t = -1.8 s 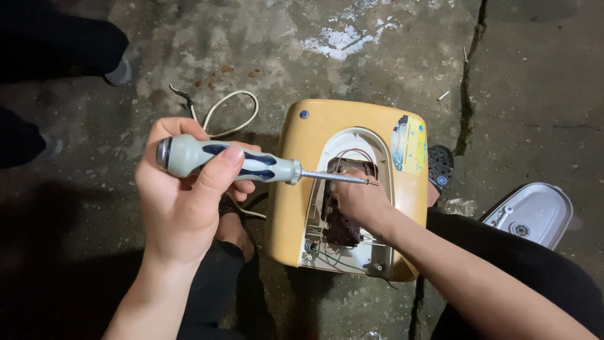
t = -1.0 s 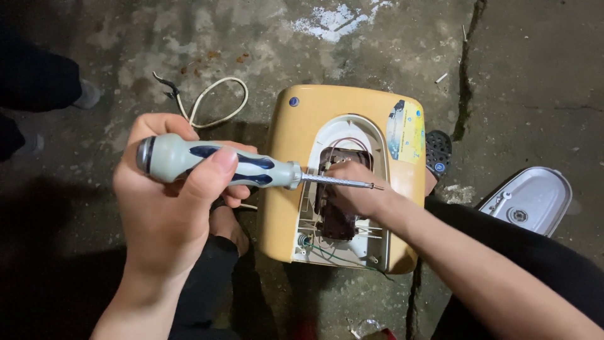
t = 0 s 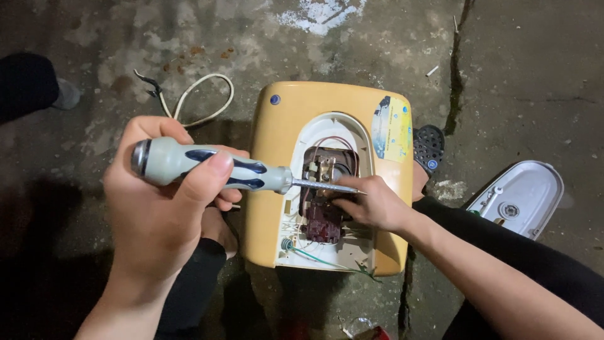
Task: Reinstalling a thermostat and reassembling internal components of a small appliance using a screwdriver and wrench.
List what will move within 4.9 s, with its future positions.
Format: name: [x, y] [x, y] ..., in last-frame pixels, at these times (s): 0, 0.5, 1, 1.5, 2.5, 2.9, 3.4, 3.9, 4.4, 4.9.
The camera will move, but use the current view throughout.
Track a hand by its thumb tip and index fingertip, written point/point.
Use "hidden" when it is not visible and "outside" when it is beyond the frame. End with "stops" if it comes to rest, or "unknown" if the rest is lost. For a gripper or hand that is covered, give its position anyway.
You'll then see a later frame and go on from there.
grey and blue screwdriver handle: [210, 167] [249, 168] [287, 187] [288, 195] [323, 199] [302, 193] [269, 155] [342, 160] [319, 182] [312, 187]
small black forked clip: hidden hidden [322, 200] [327, 196] hidden hidden [372, 176] [369, 183] [366, 188] [376, 176]
left hand: [221, 164]/[193, 145] [267, 169]/[235, 151] [304, 193]/[277, 168] [309, 196]/[281, 169] [339, 211]/[330, 179] [338, 190]/[329, 171] [314, 161]/[306, 155] [361, 171]/[350, 159] [307, 198]/[303, 184] [295, 175]/[298, 177]
right hand: [341, 206]/[330, 192] [338, 204]/[339, 180] [335, 210]/[335, 187] [335, 203]/[341, 179] [335, 205]/[338, 182] [336, 188]/[340, 158] [389, 174]/[372, 162] [402, 169]/[390, 154] [368, 194]/[362, 188] [373, 169]/[360, 163]

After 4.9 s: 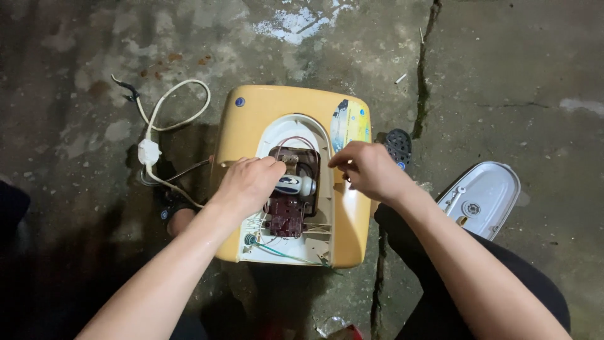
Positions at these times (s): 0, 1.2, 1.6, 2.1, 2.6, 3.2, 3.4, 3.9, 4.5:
grey and blue screwdriver handle: [287, 185] [252, 159] [246, 150] [214, 127] [150, 120] [127, 141] [133, 115] [83, 159] [122, 180]
metal screwdriver shaft: hidden [283, 133] [264, 119] [246, 163] [229, 158] [188, 126] [180, 138] [146, 127] [164, 131]
small black forked clip: [346, 174] hidden hidden hidden hidden hidden hidden [331, 182] [324, 183]
small metal screw: hidden hidden hidden hidden [309, 146] [313, 135] [315, 131] [308, 157] [304, 163]
left hand: [271, 174]/[274, 176] [229, 180]/[241, 170] [230, 175]/[237, 142] [257, 155]/[243, 160] [201, 193]/[243, 119] [134, 168]/[250, 116] [195, 131]/[226, 119] [179, 144]/[201, 141] [222, 150]/[216, 133]
right hand: [343, 167]/[331, 162] [328, 172]/[331, 177] [333, 177]/[334, 180] [314, 151]/[311, 152] [318, 153]/[307, 139] [334, 127]/[326, 122] [321, 136]/[315, 138] [313, 159]/[306, 162] [307, 166]/[301, 163]

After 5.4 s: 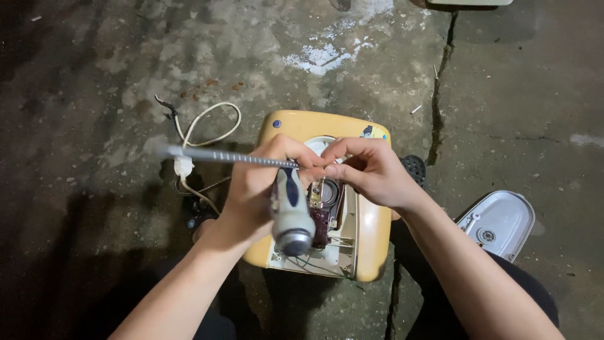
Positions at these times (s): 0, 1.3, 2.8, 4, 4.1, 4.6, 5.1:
grey and blue screwdriver handle: [292, 208] [254, 141] [261, 148] [266, 145] stops
metal screwdriver shaft: [241, 158] [205, 115] [214, 119] [218, 115] stops
dark red thermostat: [320, 229] [320, 229] [314, 227] [309, 223] [309, 224] [311, 222] [307, 226]
left hand: [323, 173]/[314, 170] [294, 142]/[284, 142] [299, 152]/[288, 151] [303, 151]/[293, 152] stops
right hand: [327, 172]/[325, 169] [321, 165]/[323, 150] [346, 227]/[346, 221] [334, 226]/[340, 216] [334, 225]/[341, 216] [339, 214]/[342, 211] [319, 222]/[317, 221]

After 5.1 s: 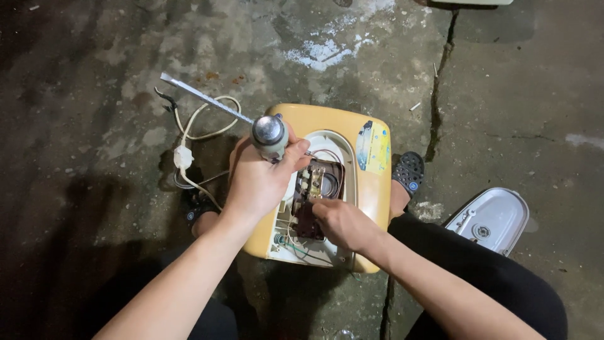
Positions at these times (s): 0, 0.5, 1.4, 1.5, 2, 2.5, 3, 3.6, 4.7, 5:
grey and blue screwdriver handle: [270, 138] [265, 142] [266, 139] [265, 139] [262, 146] [263, 183] [309, 201] [316, 173] [298, 204] [275, 174]
metal screwdriver shaft: [223, 107] [219, 111] [214, 108] [213, 106] [212, 108] [220, 126] [262, 149] [292, 132] [255, 163] [239, 158]
small black forked clip: hidden hidden hidden hidden hidden [330, 179] [329, 161] hidden [315, 189] hidden
small metal screw: [312, 155] [310, 158] [311, 157] [310, 156] [314, 160] [333, 175] hidden hidden hidden hidden
left hand: [307, 143]/[298, 145] [305, 146]/[295, 146] [304, 143]/[294, 144] [304, 143]/[294, 144] [308, 148]/[295, 149] [326, 164]/[310, 164] [332, 173]/[330, 179] [308, 176]/[321, 165] [309, 191]/[302, 186] [305, 179]/[296, 181]
right hand: [320, 218]/[318, 216] [323, 231]/[331, 227] [315, 241]/[320, 239] [316, 241]/[320, 236] [323, 194]/[328, 195] [344, 184]/[340, 164] [333, 180]/[337, 159] [328, 181]/[331, 153] [320, 183]/[314, 182] [316, 178]/[316, 177]

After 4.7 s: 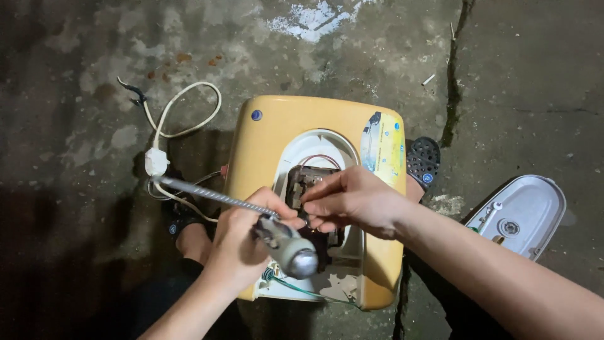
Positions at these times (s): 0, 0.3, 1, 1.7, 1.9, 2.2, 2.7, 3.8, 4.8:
grey and blue screwdriver handle: [284, 246] [253, 201] [289, 193] [198, 238] [193, 252] [225, 259] [223, 264] [318, 273] [315, 258]
metal screwdriver shaft: [222, 197] [204, 185] [225, 170] [189, 218] [178, 233] [179, 241] [177, 243] [257, 270] [262, 244]
small black forked clip: [306, 219] hidden hidden [283, 231] [276, 239] [283, 244] [282, 242] hidden hidden
left hand: [297, 226]/[287, 222] [293, 204]/[282, 205] [301, 202]/[289, 196] [263, 240]/[250, 238] [255, 253]/[244, 241] [266, 255]/[247, 252] [268, 249]/[249, 251] [302, 249]/[307, 239] [297, 234]/[303, 230]
right hand: [313, 208]/[306, 204] [307, 202]/[308, 194] [319, 203]/[313, 186] [335, 286]/[357, 262] [332, 280]/[364, 270] [350, 262]/[360, 266] [326, 280]/[337, 241] [336, 268]/[321, 192] [328, 222]/[314, 207]

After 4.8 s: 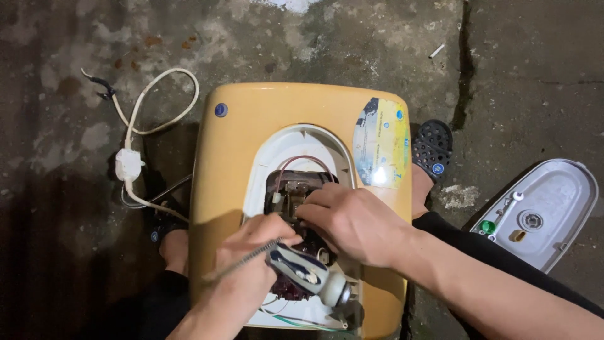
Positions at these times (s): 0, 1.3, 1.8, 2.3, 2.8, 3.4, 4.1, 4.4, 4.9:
grey and blue screwdriver handle: [307, 273] [236, 174] [296, 211] [293, 218] [316, 236] [318, 262] [308, 278] [300, 287] [298, 284]
metal screwdriver shaft: [243, 260] [145, 148] [207, 159] [215, 170] [268, 194] [263, 234] [248, 287] [243, 282] [238, 273]
left hand: [285, 245]/[291, 241] [278, 210]/[281, 201] [271, 224]/[280, 207] [264, 235]/[278, 215] [275, 240]/[299, 217] [291, 224]/[297, 226] [278, 245]/[290, 241] [293, 247]/[292, 240] [270, 244]/[293, 238]
right hand: [320, 231]/[303, 214] [310, 225]/[325, 227] [327, 218]/[314, 194] [323, 239]/[312, 235] [326, 245]/[316, 224] [318, 234]/[315, 222] [316, 249]/[318, 234] [316, 251]/[317, 234] [316, 246]/[319, 253]

